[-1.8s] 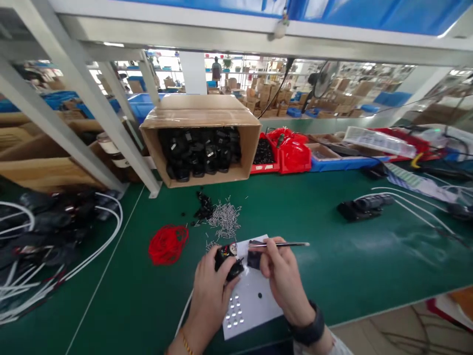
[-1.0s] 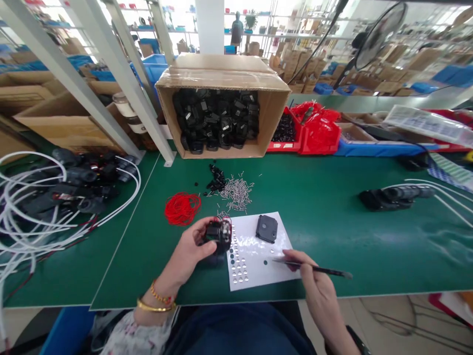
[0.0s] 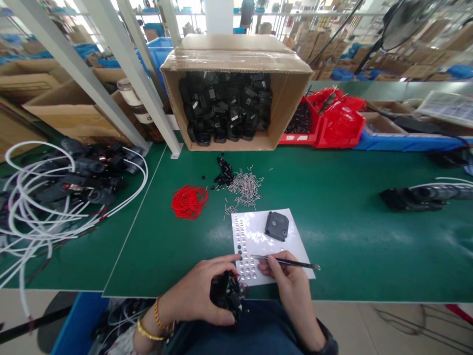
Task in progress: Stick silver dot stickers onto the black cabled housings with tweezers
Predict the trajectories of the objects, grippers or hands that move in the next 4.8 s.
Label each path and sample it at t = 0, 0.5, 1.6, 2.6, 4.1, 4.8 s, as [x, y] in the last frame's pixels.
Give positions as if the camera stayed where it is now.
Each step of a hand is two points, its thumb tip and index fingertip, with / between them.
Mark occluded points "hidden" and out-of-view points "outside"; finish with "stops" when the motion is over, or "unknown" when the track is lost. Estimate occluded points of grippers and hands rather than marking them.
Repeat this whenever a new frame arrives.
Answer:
black housing with white cable: [227, 293] [212, 240] [231, 236] [230, 236] [254, 250] [228, 246]
black tweezers: [287, 262] [296, 267] [271, 238] [273, 239] [270, 221] [255, 242]
black square cover: [277, 226] [277, 226] [277, 226] [277, 226] [270, 241] [238, 243]
left hand: [231, 327]/[238, 280] [220, 259]/[207, 222] [239, 255]/[226, 220] [238, 252]/[217, 220] [257, 269]/[253, 232] [239, 263]/[225, 224]
right hand: [269, 255]/[269, 261] [279, 259]/[278, 257] [258, 233]/[259, 237] [255, 234]/[257, 237] [275, 229]/[260, 222] [237, 255]/[238, 235]

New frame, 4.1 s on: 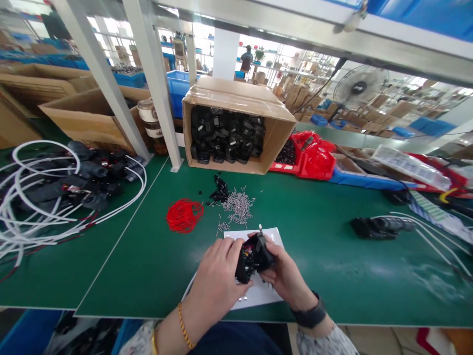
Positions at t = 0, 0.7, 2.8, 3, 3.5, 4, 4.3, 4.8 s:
black housing with white cable: [246, 261] [223, 257] [237, 246] [247, 250] stops
black tweezers: [262, 235] [247, 254] hidden hidden hidden [279, 222] [273, 238] [270, 250]
black square cover: [261, 252] [232, 254] hidden hidden hidden hidden hidden hidden
left hand: [247, 282]/[246, 244] [231, 275]/[221, 235] [128, 203]/[124, 186] [148, 201]/[179, 195] [222, 230]/[223, 217] [227, 224]/[227, 226] [230, 232]/[227, 239] [253, 230]/[249, 230]
right hand: [265, 242]/[253, 236] [232, 264]/[232, 248] [256, 262]/[241, 253] [267, 263]/[256, 258] [250, 212]/[252, 213] [271, 229]/[267, 230] [263, 241]/[263, 242] [265, 248]/[262, 252]

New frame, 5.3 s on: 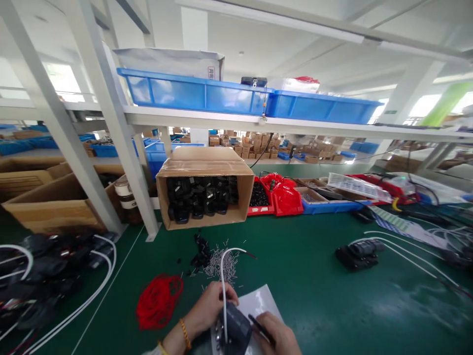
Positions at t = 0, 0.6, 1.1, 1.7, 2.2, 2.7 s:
black housing with white cable: [234, 329] [234, 336] [230, 347] stops
black tweezers: [261, 329] [237, 279] outside outside outside outside
left hand: [233, 308]/[236, 308] [245, 312]/[241, 314] [233, 317]/[235, 320] [228, 317]/[236, 326] [202, 289]/[202, 288] [200, 329]/[203, 335]
right hand: [255, 325]/[255, 338] [245, 287]/[240, 289] outside outside outside outside/[247, 328]

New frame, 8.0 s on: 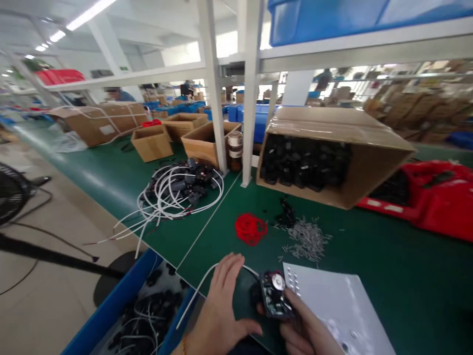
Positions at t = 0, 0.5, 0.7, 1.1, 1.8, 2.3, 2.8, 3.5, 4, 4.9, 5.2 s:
black housing with white cable: [275, 295] [279, 296] [278, 296] [284, 298] [296, 313] [289, 305] [300, 313] [281, 295] [270, 279] [277, 288] [290, 299]
black tweezers: hidden [305, 293] [317, 294] [326, 297] [308, 332] [303, 325] [319, 321] [320, 310] [301, 228] [332, 273] [329, 310]
left hand: [256, 326]/[242, 264] [293, 343]/[278, 272] [292, 334]/[281, 280] [287, 316]/[288, 278] [301, 323]/[299, 293] [297, 323]/[292, 291] [303, 322]/[297, 293] [284, 311]/[282, 274] [280, 305]/[270, 270] [292, 317]/[284, 278] [295, 328]/[292, 278]
right hand: [283, 291]/[275, 298] [292, 289]/[280, 289] [295, 284]/[290, 272] [299, 287]/[300, 289] [309, 335]/[300, 337] [309, 330]/[295, 325] [308, 326]/[308, 335] [292, 305]/[297, 280] [286, 228]/[280, 224] [305, 272]/[298, 272] [302, 305]/[303, 305]

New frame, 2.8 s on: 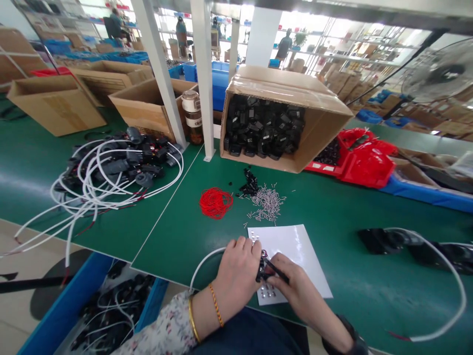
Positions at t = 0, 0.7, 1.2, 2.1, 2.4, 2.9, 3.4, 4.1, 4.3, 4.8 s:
black housing with white cable: [262, 266] [245, 259] [235, 248] [242, 254] [253, 259] [252, 264] [235, 264] stops
black tweezers: [276, 269] [277, 261] [263, 195] [289, 231] [284, 260] [270, 261] [258, 201] [247, 161] [256, 154] [267, 163]
thin red sealing ring: hidden hidden hidden hidden hidden hidden hidden [227, 176] [238, 171] [238, 181]
left hand: [263, 272]/[259, 252] [248, 270]/[246, 241] [245, 269]/[235, 240] [255, 275]/[248, 243] [257, 280]/[255, 242] [262, 286]/[259, 249] [247, 292]/[232, 244] [240, 289]/[232, 243] [237, 288]/[232, 244] [233, 283]/[229, 242]
right hand: [268, 275]/[267, 282] [255, 264]/[259, 241] [250, 197]/[244, 195] [267, 236]/[261, 235] [264, 262]/[264, 262] [262, 263]/[261, 267] [245, 210]/[245, 214] [234, 170]/[237, 175] [243, 163]/[247, 168] [255, 171]/[260, 176]

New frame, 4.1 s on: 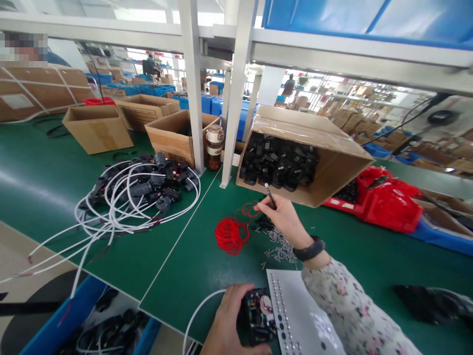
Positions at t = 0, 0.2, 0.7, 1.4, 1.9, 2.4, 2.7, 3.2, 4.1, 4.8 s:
black housing with white cable: [259, 316] [257, 313] [257, 312] [264, 302] [279, 299] [273, 300] [274, 302] [275, 305] stops
black tweezers: [271, 196] [283, 192] [299, 206] [363, 264] [363, 252] [285, 319] [296, 288] [297, 277] [274, 265] [267, 268]
thin red sealing ring: [250, 210] [264, 208] [268, 221] [317, 243] [346, 256] [280, 350] [280, 329] [282, 303] [279, 302] [279, 306]
left hand: outside/[253, 289] [259, 353]/[252, 289] [253, 345]/[248, 287] [276, 327]/[256, 277] [294, 336]/[275, 272] [292, 330]/[282, 284] [295, 346]/[281, 285] [296, 350]/[281, 285] [291, 340]/[269, 289] [292, 339]/[271, 291]
right hand: [258, 204]/[260, 209] [270, 200]/[273, 205] [287, 214]/[289, 217] [348, 269]/[353, 275] [353, 257]/[360, 264] [281, 323]/[281, 334] [289, 292]/[291, 301] [290, 281]/[293, 289] [277, 276]/[276, 281] [274, 274]/[278, 283]

